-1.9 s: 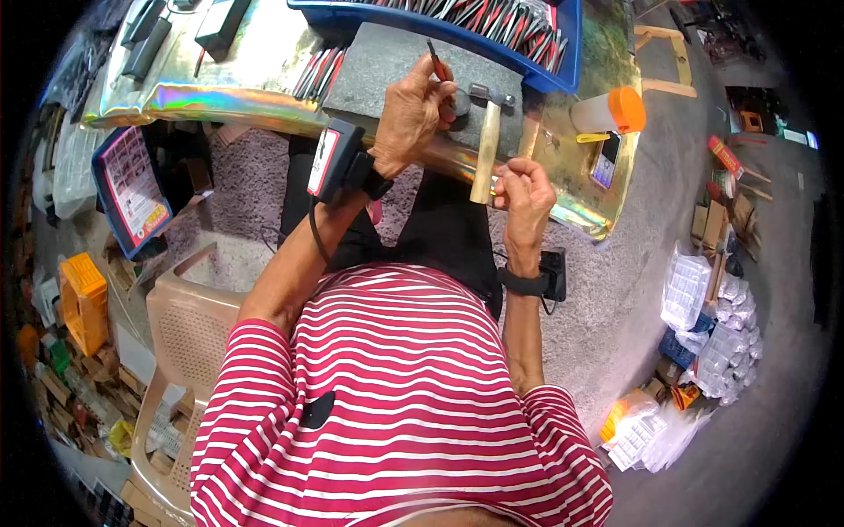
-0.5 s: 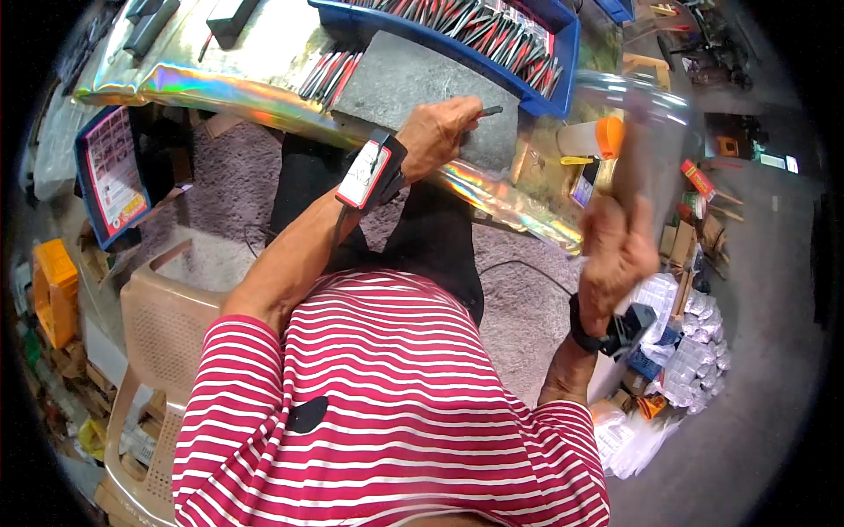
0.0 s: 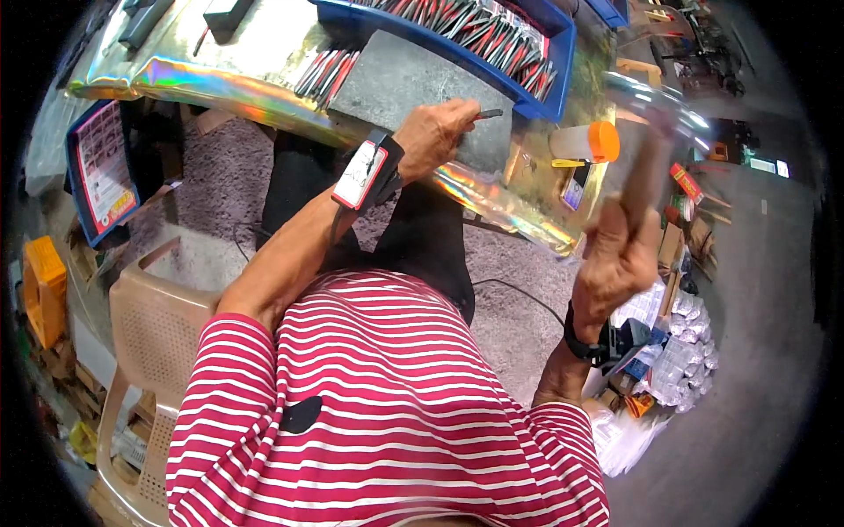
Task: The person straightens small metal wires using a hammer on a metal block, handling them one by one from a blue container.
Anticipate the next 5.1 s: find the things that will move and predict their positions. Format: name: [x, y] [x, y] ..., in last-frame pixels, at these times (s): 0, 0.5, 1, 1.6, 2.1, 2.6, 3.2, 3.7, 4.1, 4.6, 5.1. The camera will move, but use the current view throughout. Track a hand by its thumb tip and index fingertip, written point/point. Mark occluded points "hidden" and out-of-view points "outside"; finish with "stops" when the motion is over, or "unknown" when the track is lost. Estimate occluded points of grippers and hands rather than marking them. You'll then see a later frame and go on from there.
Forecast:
wooden-handled hammer: [646, 163] [525, 157] [487, 158] stops
thin red and black metal tool: [476, 117] [481, 119] [452, 15] hidden hidden hidden hidden hidden hidden hidden hidden
thin red and black metal tool: hidden hidden hidden hidden hidden hidden hidden hidden [331, 56] [418, 110] [419, 106]
left hand: [456, 127]/[470, 117] [469, 132]/[473, 120] [459, 29]/[455, 26] [438, 0]/outside [317, 49]/[319, 40] [303, 69]/[301, 64] [309, 66]/[303, 62] [299, 67]/[299, 66] [340, 74]/[346, 70] [421, 120]/[434, 117] [426, 120]/[435, 114]
right hand: [608, 204]/[611, 198] [515, 181]/[508, 194] [481, 173]/[464, 186] [524, 180]/[520, 181] [520, 178]/[522, 179] [518, 174]/[527, 180] [517, 177]/[520, 182] [529, 172]/[529, 170] [522, 157]/[522, 148] [468, 158]/[464, 139] [467, 157]/[466, 143]

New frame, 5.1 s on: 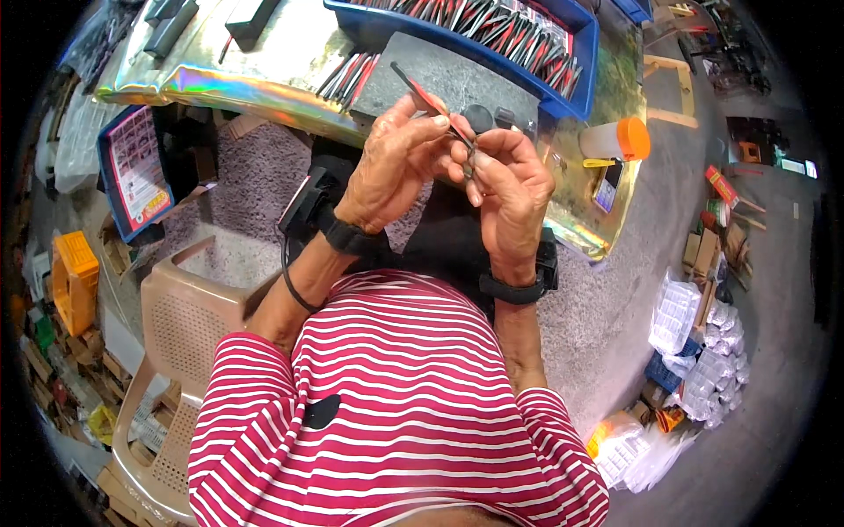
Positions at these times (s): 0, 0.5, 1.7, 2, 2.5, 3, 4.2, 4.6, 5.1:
wooden-handled hammer: [512, 123] [512, 123] [512, 123] [512, 123] [512, 123] [516, 161] [562, 145] [596, 142] [560, 146]
thin red and black metal tool: [433, 103] [436, 106] [471, 88] [470, 86] [469, 86] [468, 85] [490, 111] stops
left hand: [440, 117]/[450, 111] [452, 125]/[457, 115] [480, 108]/[479, 107] [476, 108]/[477, 107] [478, 106]/[478, 106] [478, 106]/[479, 105] [472, 126]/[482, 117] [475, 125]/[486, 116] [479, 125]/[491, 113]
right hand: [484, 152]/[483, 139] [478, 156]/[485, 150] [539, 190]/[539, 182] [530, 199]/[531, 193] [521, 188]/[515, 190] [506, 183]/[500, 192] [556, 173]/[544, 189] [574, 186]/[581, 180] [561, 188]/[573, 185]

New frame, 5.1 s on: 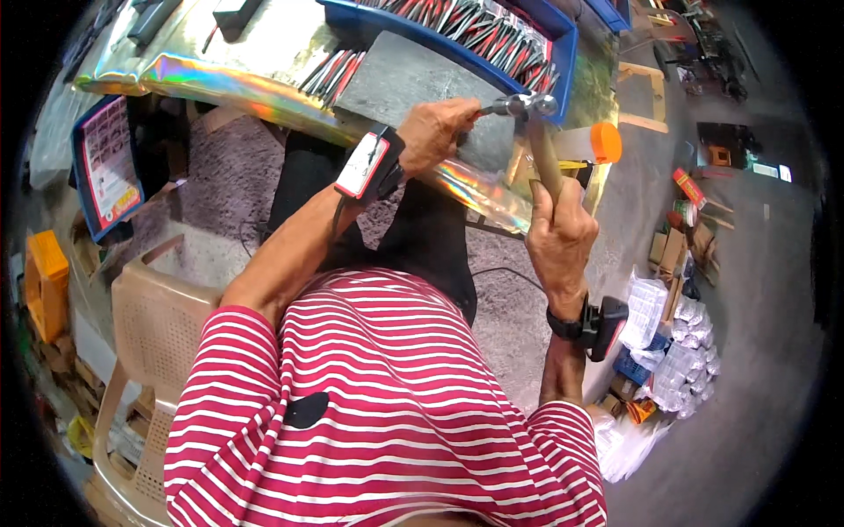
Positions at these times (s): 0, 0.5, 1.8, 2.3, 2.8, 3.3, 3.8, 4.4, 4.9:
wooden-handled hammer: [543, 150] [510, 152] [497, 153] stops
thin red and black metal tool: [476, 113] [475, 115] [444, 15] hidden hidden hidden hidden hidden hidden
left hand: [459, 127]/[472, 115] [461, 126]/[467, 120] [450, 18]/[443, 6] [297, 61]/[300, 53] [313, 76]/[311, 66] [313, 78]/[309, 71] [314, 77]/[310, 71] [310, 74]/[306, 62] [322, 63]/[324, 54]
right hand: [539, 190]/[550, 187] [504, 169]/[487, 185] [528, 172]/[527, 172] [535, 168]/[530, 177] [532, 165]/[538, 174] [530, 171]/[529, 177] [527, 168]/[526, 172] [530, 171]/[530, 171] [532, 164]/[535, 159]

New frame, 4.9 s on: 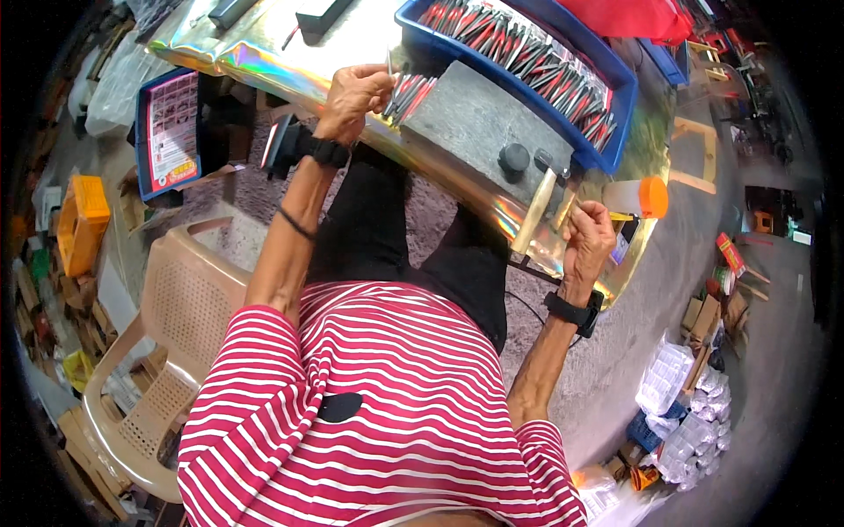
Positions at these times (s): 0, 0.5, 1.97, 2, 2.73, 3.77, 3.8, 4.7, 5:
thin red and black metal tool: [389, 71] [489, 155] [485, 153] [486, 153] [502, 131] [514, 127] stops
left hand: [393, 81]/[396, 72] [492, 147]/[497, 150] [498, 160]/[498, 163] [499, 160]/[498, 163] [517, 155]/[518, 152] [523, 146]/[521, 145] stops
right hand: [579, 207]/[583, 203] [529, 199]/[531, 188] [521, 198]/[525, 189] [521, 198]/[525, 189] [524, 190]/[525, 180] [557, 236]/[558, 232] [557, 236]/[558, 232] [539, 223]/[528, 228] [533, 219]/[526, 228]

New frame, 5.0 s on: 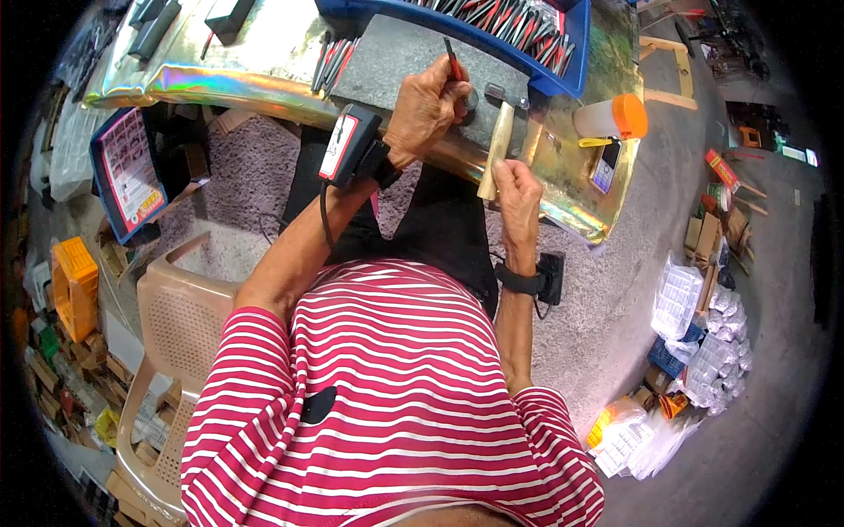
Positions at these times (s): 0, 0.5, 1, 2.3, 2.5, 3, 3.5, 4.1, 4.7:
wooden-handled hammer: [501, 137] [500, 135] [499, 137] [589, 117] [685, 170] [553, 124] [525, 127] [503, 132] [500, 136]
thin red and black metal tool: [455, 67] [460, 71] [481, 84] [491, 93] [493, 93] [496, 91] [494, 91] outside hidden
left hand: [469, 86]/[463, 85] [469, 89]/[463, 87] [472, 101]/[476, 89] [476, 102]/[481, 92] [476, 103]/[484, 93] [479, 104]/[484, 95] [483, 105]/[484, 95] [452, 9]/[445, 10] outside
right hand: [500, 161]/[495, 172] [496, 158]/[489, 173] [496, 158]/[482, 162] [593, 167]/[595, 168] [646, 188]/[641, 185] [559, 170]/[577, 171] [531, 142]/[513, 159] [501, 150]/[481, 167] [544, 166]/[537, 166]

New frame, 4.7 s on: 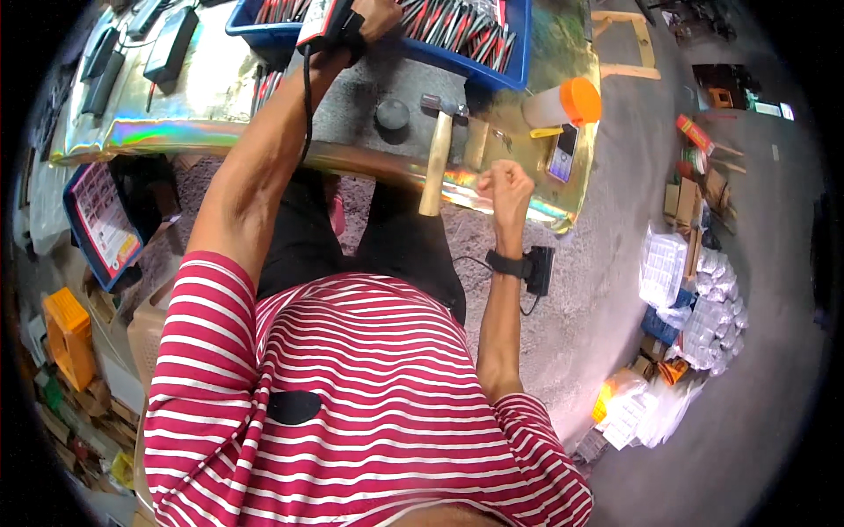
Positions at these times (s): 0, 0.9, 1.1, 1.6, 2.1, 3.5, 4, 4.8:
thin red and black metal tool: hidden hidden hidden hidden [256, 81] [349, 121] [367, 128] [361, 133]
left hand: outside/[381, 1] [230, 103]/[228, 92] [240, 100]/[237, 92] [261, 94]/[257, 82] [251, 100]/[248, 96] [351, 121]/[363, 122] [381, 140]/[389, 126] [383, 147]/[391, 143]
right hand: [496, 164]/[489, 164] [508, 134]/[508, 138] [505, 130]/[510, 137] [501, 140]/[511, 148] [496, 139]/[497, 144] [438, 160]/[434, 145] [421, 167]/[417, 154] [414, 177]/[417, 164]

